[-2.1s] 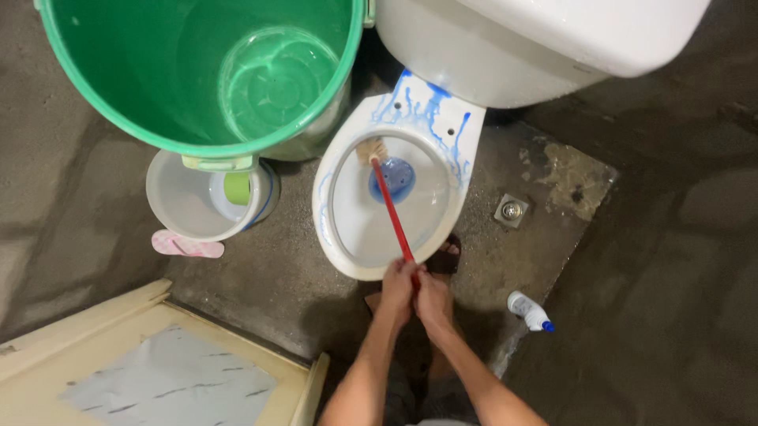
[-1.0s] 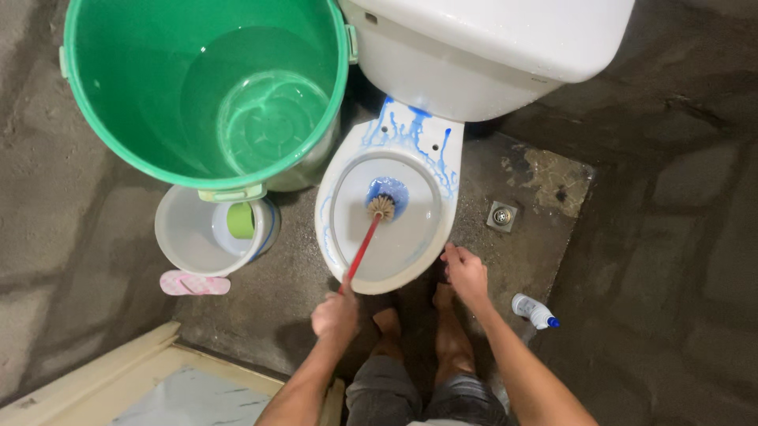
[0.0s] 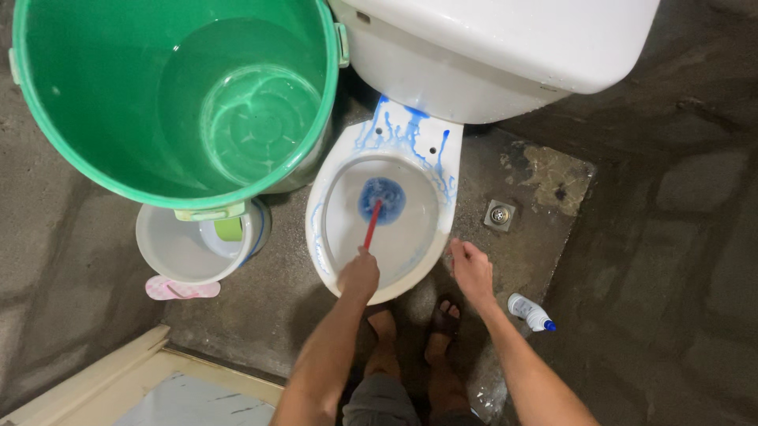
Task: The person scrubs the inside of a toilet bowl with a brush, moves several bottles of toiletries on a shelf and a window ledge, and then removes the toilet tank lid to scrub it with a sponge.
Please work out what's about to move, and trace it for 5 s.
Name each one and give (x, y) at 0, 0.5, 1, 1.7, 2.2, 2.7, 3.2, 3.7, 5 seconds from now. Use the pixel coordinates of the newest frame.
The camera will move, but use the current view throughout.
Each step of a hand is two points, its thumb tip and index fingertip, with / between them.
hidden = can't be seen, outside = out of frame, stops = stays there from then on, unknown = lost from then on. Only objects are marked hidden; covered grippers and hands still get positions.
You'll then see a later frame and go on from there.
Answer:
red-handled toilet brush: (371, 230) (385, 244) (380, 233) (374, 251) (383, 236) (391, 240) (374, 229) (397, 252) (501, 252)
left hand: (366, 261)/(358, 245) (385, 273)/(387, 267) (372, 262)/(369, 256) (358, 301)/(355, 274) (373, 273)/(366, 255) (387, 274)/(390, 268) (360, 268)/(355, 249) (396, 284)/(403, 291) (451, 246)/(445, 234)
right hand: (455, 240)/(448, 252) (462, 245)/(454, 257) (465, 250)/(459, 264) (468, 261)/(463, 275) (465, 263)/(462, 275) (466, 262)/(463, 275) (462, 261)/(459, 274) (463, 266)/(460, 279) (511, 248)/(495, 243)

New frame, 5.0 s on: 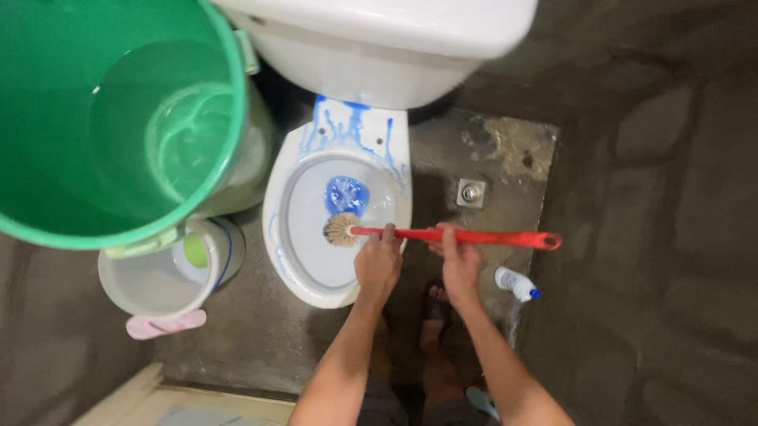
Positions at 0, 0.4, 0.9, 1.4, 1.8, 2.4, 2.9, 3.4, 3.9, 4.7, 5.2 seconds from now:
red-handled toilet brush: (436, 235) (575, 239) (581, 257) (548, 268) (547, 268) (547, 275) (547, 275) (547, 275) hidden hidden hidden
left hand: (398, 237)/(391, 226) (504, 246)/(492, 234) (528, 260)/(514, 258) (501, 267)/(491, 267) (488, 289)/(476, 282) (480, 272)/(469, 269) (437, 211)/(428, 206) (324, 39)/(314, 33) outside outside outside
right hand: (452, 229)/(439, 227) (581, 237)/(562, 235) (568, 262)/(555, 259) (540, 270)/(529, 272) (547, 270)/(536, 275) (547, 290)/(538, 297) (531, 260)/(521, 263) (507, 115)/(499, 109) outside outside outside

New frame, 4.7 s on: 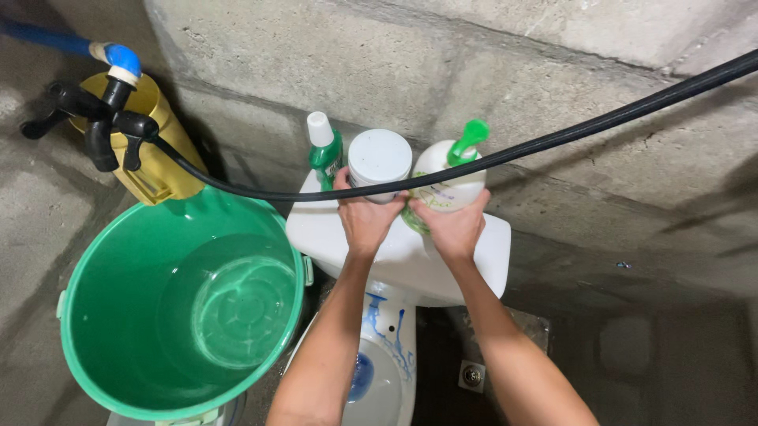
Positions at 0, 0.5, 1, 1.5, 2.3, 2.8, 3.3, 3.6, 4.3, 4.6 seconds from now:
white jar with blue label: (379, 169) (422, 199) (474, 281) (457, 369) outside hidden hidden hidden hidden hidden
green and white Spa pump bottle: (447, 183) (497, 236) (551, 321) (571, 423) outside hidden hidden hidden hidden hidden
left hand: (406, 193)/(347, 165) (436, 226)/(383, 185) (478, 292)/(434, 230) (467, 349)/(396, 279) (104, 229)/outside unknown
right hand: (412, 201)/(465, 191) (464, 242)/(510, 227) (499, 312)/(531, 272) (492, 354)/(526, 298) (175, 242)/(259, 133) (15, 10)/outside outside outside outside outside

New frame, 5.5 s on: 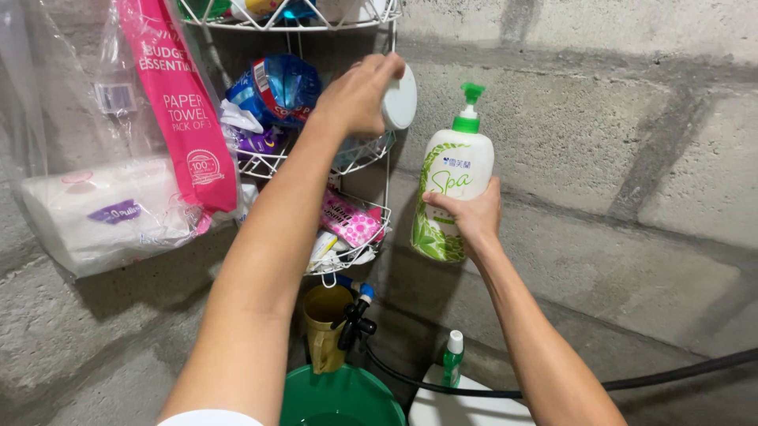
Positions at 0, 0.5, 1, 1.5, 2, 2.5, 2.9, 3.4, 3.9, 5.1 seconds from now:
white jar with blue label: (379, 97) (369, 105) (384, 124) hidden hidden hidden hidden hidden hidden hidden
green and white Spa pump bottle: (454, 191) (468, 215) (627, 314) outside hidden hidden hidden hidden hidden hidden
left hand: (378, 124)/(400, 73) (381, 150)/(387, 115) (600, 349)/(591, 261) outside unknown
right hand: (427, 195)/(467, 178) (441, 219)/(472, 203) (598, 319)/(638, 292) outside unknown

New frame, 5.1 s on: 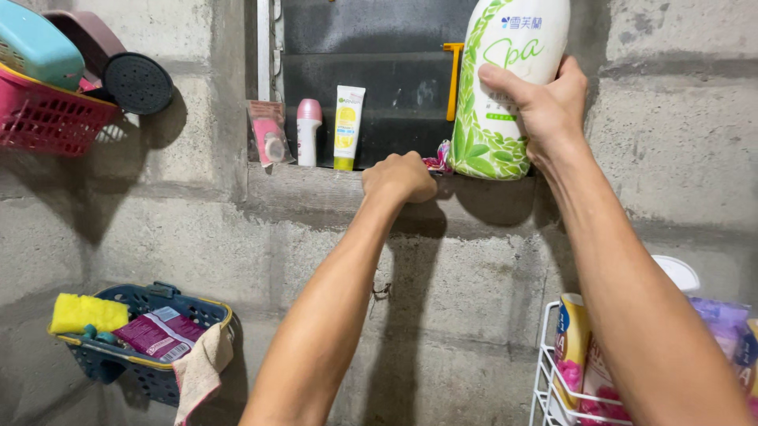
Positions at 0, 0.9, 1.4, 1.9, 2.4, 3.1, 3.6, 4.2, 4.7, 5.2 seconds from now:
green and white Spa pump bottle: (508, 83) (419, 83) (409, 94) (396, 92) (397, 86) (388, 88) (385, 100) (379, 102) stops
crumpled pink sachet: (439, 159) (357, 132) (364, 146) (354, 144) (349, 138) (360, 135) (358, 143) (355, 146) (362, 149) (341, 150)
left hand: (424, 185)/(412, 172) (359, 143)/(345, 137) (363, 152)/(339, 143) (350, 151)/(337, 143) (356, 150)/(338, 138) (404, 151)/(355, 116) (401, 161)/(361, 137) (400, 167)/(343, 127) (408, 167)/(352, 130) (372, 145)/(319, 131)
right hand: (488, 69)/(523, 53) (396, 74)/(431, 62) (387, 89)/(426, 71) (372, 89)/(421, 66) (377, 76)/(417, 63) (416, 121)/(426, 120) (449, 163)/(440, 161) (409, 177)/(409, 172) (417, 164)/(420, 158) (416, 145)/(427, 132)

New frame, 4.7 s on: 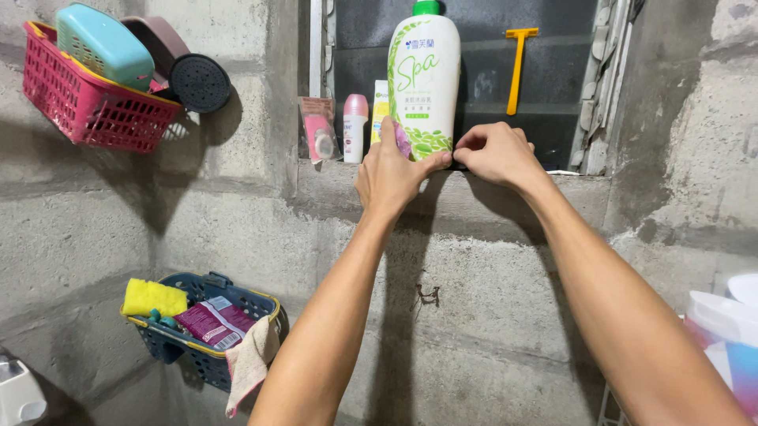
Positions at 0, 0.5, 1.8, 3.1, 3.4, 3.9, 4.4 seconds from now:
green and white Spa pump bottle: (424, 89) (422, 90) (405, 87) (415, 161) hidden hidden hidden
crumpled pink sachet: (402, 138) (378, 140) (457, 131) (460, 166) hidden hidden hidden
left hand: (451, 158)/(390, 117) (413, 134)/(355, 120) (402, 154)/(377, 132) (349, 265)/(331, 240) (220, 395)/(207, 369) outside unknown
right hand: (459, 154)/(462, 147) (460, 133)/(473, 119) (448, 139)/(463, 130) (437, 247)/(456, 236) (320, 373)/(339, 360) outside unknown

